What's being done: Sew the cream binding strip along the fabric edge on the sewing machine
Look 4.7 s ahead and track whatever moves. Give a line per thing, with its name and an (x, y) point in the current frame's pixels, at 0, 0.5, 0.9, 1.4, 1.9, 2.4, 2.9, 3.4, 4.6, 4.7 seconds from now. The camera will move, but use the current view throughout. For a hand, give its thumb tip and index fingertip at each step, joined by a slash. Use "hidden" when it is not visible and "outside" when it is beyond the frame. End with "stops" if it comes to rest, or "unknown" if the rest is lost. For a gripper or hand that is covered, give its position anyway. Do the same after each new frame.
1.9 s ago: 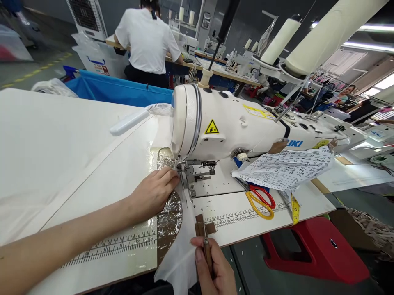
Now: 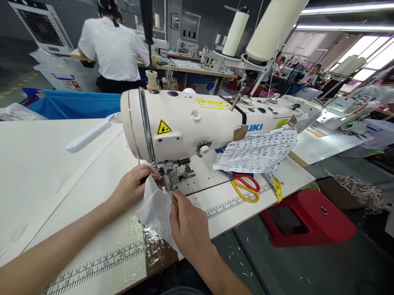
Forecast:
sheer white fabric piece: (156, 209) (155, 207) (155, 208) (155, 207) (155, 208) (153, 207) (161, 239) (162, 240) (169, 225) (168, 223)
wooden-handled awl: (172, 197) (169, 194) (168, 193) (169, 193) (168, 193) (168, 192) (181, 254) (183, 253) (179, 233) (177, 229)
left hand: (158, 176)/(158, 180) (157, 175)/(159, 179) (158, 176)/(160, 179) (159, 175)/(158, 179) (158, 176)/(157, 177) (153, 177)/(157, 180) (157, 192)/(164, 185) (159, 196)/(167, 185) (159, 207)/(168, 191) (159, 204)/(168, 189)
right hand: (176, 204)/(173, 193) (173, 201)/(169, 192) (172, 201)/(168, 191) (172, 201)/(168, 194) (171, 201)/(168, 191) (171, 200)/(168, 191) (185, 262)/(176, 252) (188, 260)/(175, 243) (185, 240)/(173, 226) (183, 237)/(172, 224)

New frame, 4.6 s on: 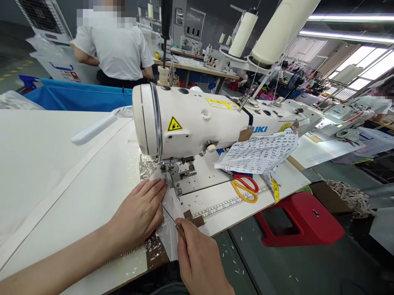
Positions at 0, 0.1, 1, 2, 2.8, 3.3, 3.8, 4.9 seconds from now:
sheer white fabric piece: (169, 221) (168, 220) (158, 202) (151, 173) (149, 168) (147, 158) (147, 157) (136, 136)
wooden-handled awl: (180, 229) (178, 226) (171, 215) (197, 220) (194, 218) (164, 215) (160, 197) (201, 175)
cream binding strip: (177, 208) (177, 208) (177, 208) (177, 208) (177, 208) (161, 195) (161, 191) (172, 221)
left hand: (160, 203)/(169, 188) (160, 201)/(169, 186) (163, 198)/(168, 185) (162, 203)/(169, 188) (163, 200)/(169, 184) (160, 191)/(165, 182) (159, 189)/(166, 179) (156, 159)/(158, 162)
right hand: (185, 237)/(174, 223) (184, 234)/(173, 221) (176, 222)/(167, 214) (194, 219)/(189, 215) (193, 218)/(189, 209) (169, 209)/(162, 200) (166, 205)/(162, 195) (242, 186)/(241, 181)

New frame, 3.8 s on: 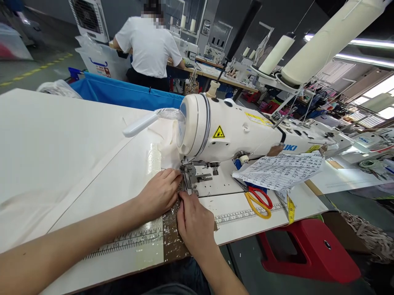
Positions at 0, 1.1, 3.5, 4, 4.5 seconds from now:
sheer white fabric piece: (170, 156) (162, 135) hidden hidden outside
wooden-handled awl: (184, 195) (223, 181) stops
red and yellow scissors: (258, 201) (255, 196) hidden hidden outside
cream binding strip: (183, 190) (193, 220) stops
left hand: (177, 188)/(184, 179) (176, 159)/(177, 161) unknown
right hand: (183, 204)/(179, 193) (256, 200)/(254, 194) unknown

